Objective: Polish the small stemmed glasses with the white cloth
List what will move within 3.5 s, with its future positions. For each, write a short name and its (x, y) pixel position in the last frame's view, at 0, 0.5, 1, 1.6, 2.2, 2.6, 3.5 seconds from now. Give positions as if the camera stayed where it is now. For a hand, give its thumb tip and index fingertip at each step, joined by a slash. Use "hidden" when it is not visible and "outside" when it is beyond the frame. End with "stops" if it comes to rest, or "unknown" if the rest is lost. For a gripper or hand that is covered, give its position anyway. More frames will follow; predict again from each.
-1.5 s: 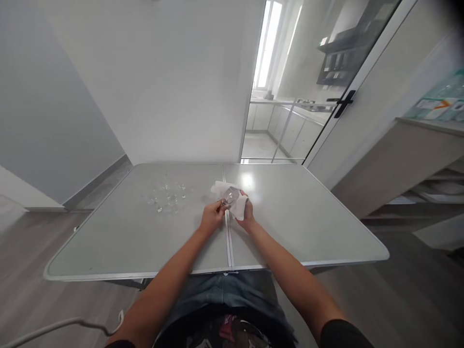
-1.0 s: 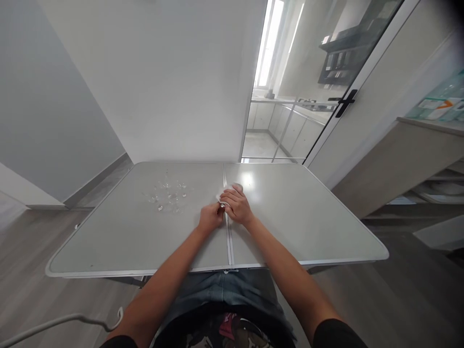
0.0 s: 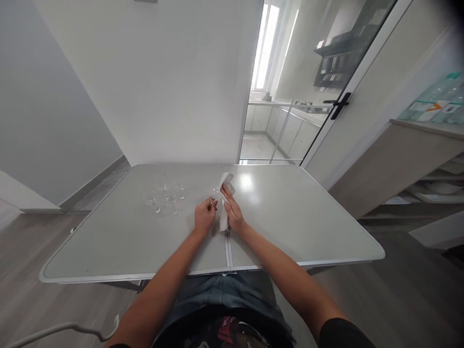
white cloth: (225, 201) (228, 212) (239, 207) (223, 199) (241, 204) (221, 207) (226, 215)
small stemmed glass: (217, 196) (223, 204) (226, 199) (227, 201) (229, 202) (223, 194) (216, 200)
left hand: (215, 201)/(216, 207) (220, 211)/(221, 210) (223, 206)/(223, 211) (221, 211)/(221, 216) (228, 210)/(227, 215) (224, 208)/(225, 208) (217, 201)/(215, 193)
right hand: (226, 202)/(221, 190) (225, 202)/(218, 202) (237, 193)/(224, 198) (221, 205)/(216, 205) (233, 198)/(228, 198) (228, 196)/(222, 198) (223, 203)/(221, 209)

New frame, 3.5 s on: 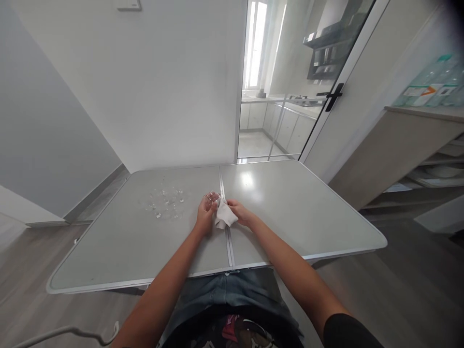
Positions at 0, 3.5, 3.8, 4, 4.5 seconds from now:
white cloth: (225, 215) (218, 212) (231, 200) (238, 192) (221, 202)
left hand: (215, 202)/(213, 194) (209, 200)/(208, 191) (210, 202)/(210, 192) (210, 201)/(203, 192) (219, 202)/(215, 200)

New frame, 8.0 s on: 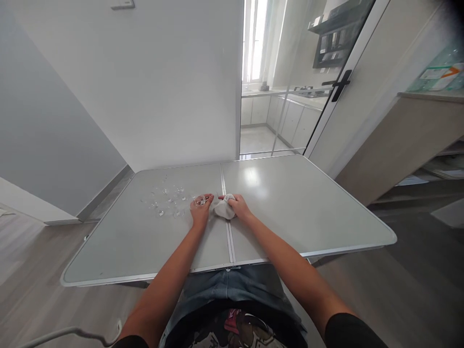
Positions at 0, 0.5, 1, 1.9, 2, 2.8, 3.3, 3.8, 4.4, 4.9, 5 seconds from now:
white cloth: (224, 207) (229, 220) (227, 215) (251, 196) (251, 196) (258, 199) (259, 207) (240, 188) (230, 210) stops
small stemmed glass: (204, 202) (210, 202) (217, 202) (256, 178) stops
small stemmed glass: (174, 206) (174, 206) (174, 206) (174, 206) (174, 206) (174, 206) (175, 205) (216, 199) (222, 209) (217, 207) (216, 207)
left hand: (213, 195)/(212, 196) (219, 199)/(216, 198) (223, 202)/(222, 198) (228, 204)/(228, 207) (229, 206)/(228, 209) unknown
right hand: (228, 201)/(225, 203) (222, 208)/(218, 198) (222, 201)/(220, 199) (255, 184)/(255, 183) (254, 184)/(255, 183) (254, 184)/(262, 187) (247, 195)/(253, 196) (248, 178)/(250, 185) (226, 201)/(225, 201) (227, 207)/(227, 205) (227, 207)/(227, 203)

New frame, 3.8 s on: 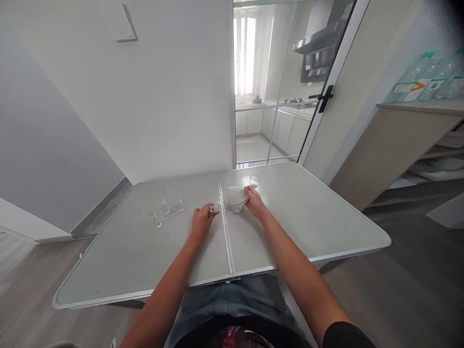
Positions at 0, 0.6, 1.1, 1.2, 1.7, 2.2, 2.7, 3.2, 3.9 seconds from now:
white cloth: (237, 197) (228, 219) (230, 221) (229, 219) (234, 196) (225, 209) stops
small stemmed glass: (214, 209) (220, 219) (215, 216) (215, 217) (214, 208) (217, 212) stops
left hand: (218, 211)/(215, 206) (220, 220)/(219, 220) (216, 216)/(216, 217) (215, 215)/(215, 216) (216, 212)/(213, 205) (217, 217)/(215, 207) (219, 221)/(216, 212) (220, 215)/(214, 206) (219, 218)/(217, 214)
right hand: (244, 187)/(247, 194) (224, 210)/(223, 210) (225, 216)/(225, 214) (225, 216)/(225, 213) (233, 195)/(238, 199) (231, 214)/(230, 209) (233, 220)/(218, 204) (228, 202)/(226, 195) (231, 200)/(226, 193)

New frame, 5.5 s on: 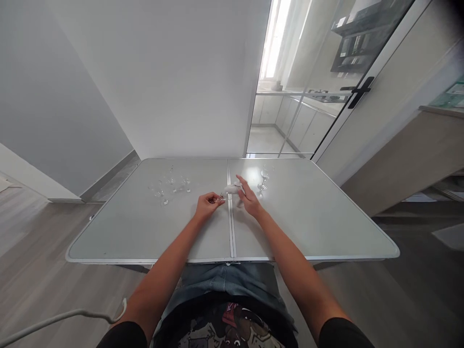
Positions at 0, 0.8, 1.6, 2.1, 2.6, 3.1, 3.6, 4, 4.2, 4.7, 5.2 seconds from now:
white cloth: (236, 192) (239, 194) (227, 199) (229, 190) (222, 184) (231, 192) (234, 191) (215, 188) (234, 201) (238, 203) (235, 183)
small stemmed glass: (229, 192) (231, 194) (225, 201) (221, 187) (221, 190) (229, 200) (226, 192) (222, 192) (229, 203) (231, 201) (225, 192)
left hand: (224, 199)/(220, 202) (223, 199)/(219, 201) (226, 210)/(224, 209) (215, 194)/(215, 196) (218, 195)/(215, 203) (228, 205)/(226, 206) (220, 195)/(221, 197) (223, 199)/(219, 205) (228, 208)/(227, 209) (227, 203)/(225, 203) (221, 196)/(221, 199)
right hand: (240, 189)/(237, 176) (246, 183)/(243, 174) (237, 194)/(231, 195) (230, 194)/(233, 178) (223, 204)/(214, 192) (233, 189)/(228, 190) (245, 186)/(239, 177) (225, 201)/(216, 195) (234, 192)/(229, 197) (242, 184)/(233, 194) (234, 193)/(232, 179)

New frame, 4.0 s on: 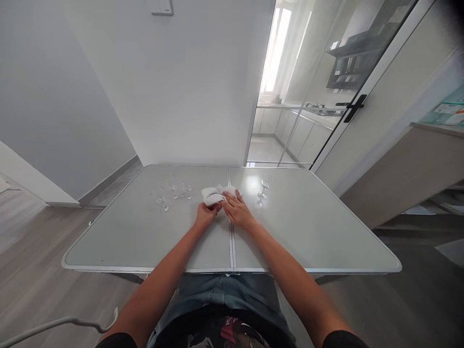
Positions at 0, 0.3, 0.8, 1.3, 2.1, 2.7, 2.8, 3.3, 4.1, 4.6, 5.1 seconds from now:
white cloth: (216, 195) (234, 209) (238, 212) (235, 192) (235, 203) (221, 208) (223, 208) (226, 217) (225, 213) (225, 209) (226, 213)
small stemmed glass: (223, 200) (229, 211) (231, 209) (225, 200) (231, 205) (222, 200) (223, 201) (219, 200) (216, 199) (215, 198) (218, 201)
left hand: (224, 207)/(219, 213) (229, 216)/(227, 217) (227, 211)/(226, 211) (221, 204)/(221, 207) (227, 207)/(227, 210) (227, 211)/(228, 201) (226, 213)/(228, 202) (217, 200)/(222, 193) (215, 201)/(217, 192) (213, 199)/(215, 191) (217, 205)/(220, 194)
right hand: (225, 209)/(217, 203) (234, 200)/(230, 205) (243, 193)/(234, 202) (235, 201)/(233, 187) (240, 193)/(235, 196) (221, 206)/(222, 193) (223, 205)/(223, 194) (226, 206)/(224, 210) (225, 208)/(225, 209) (227, 203)/(226, 204) (228, 203)/(225, 207)

